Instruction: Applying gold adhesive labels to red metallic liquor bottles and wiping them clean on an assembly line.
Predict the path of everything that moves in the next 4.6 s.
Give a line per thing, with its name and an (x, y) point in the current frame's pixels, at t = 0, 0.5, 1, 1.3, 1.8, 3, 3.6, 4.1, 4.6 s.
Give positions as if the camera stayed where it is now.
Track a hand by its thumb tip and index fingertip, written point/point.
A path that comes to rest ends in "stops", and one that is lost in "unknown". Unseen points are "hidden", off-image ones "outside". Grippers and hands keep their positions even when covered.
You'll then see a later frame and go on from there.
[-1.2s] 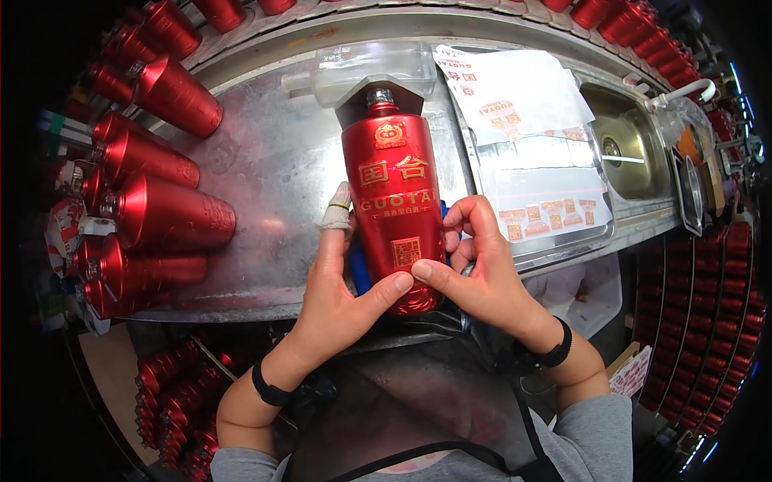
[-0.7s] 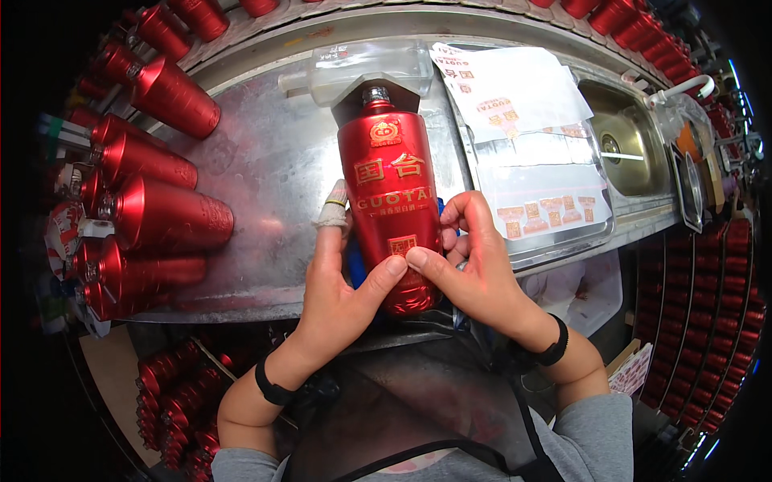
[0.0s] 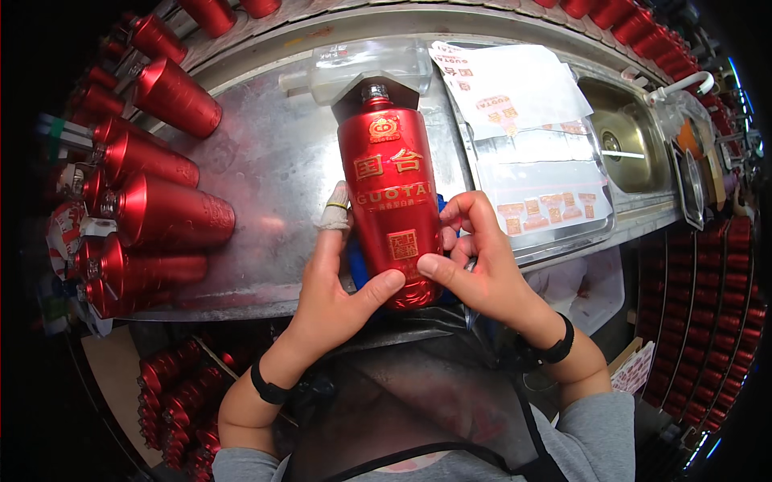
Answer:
dark blue-grey squeegee: hidden hidden hidden hidden (435, 217) (493, 259) (478, 272) (486, 263) (391, 315)
left hand: (398, 269)/(346, 188) (393, 257)/(349, 182) (402, 253)/(349, 181) (406, 255)/(354, 178) (401, 276)/(348, 188) (377, 274)/(354, 198) (406, 306)/(405, 262) (401, 289)/(404, 258) (349, 296)/(351, 255)
right hand: (423, 258)/(447, 219) (422, 256)/(448, 214) (417, 255)/(448, 218) (429, 237)/(450, 215) (440, 222)/(436, 190) (479, 255)/(496, 239) (472, 267)/(492, 251) (479, 252)/(495, 240) (421, 334)/(396, 325)

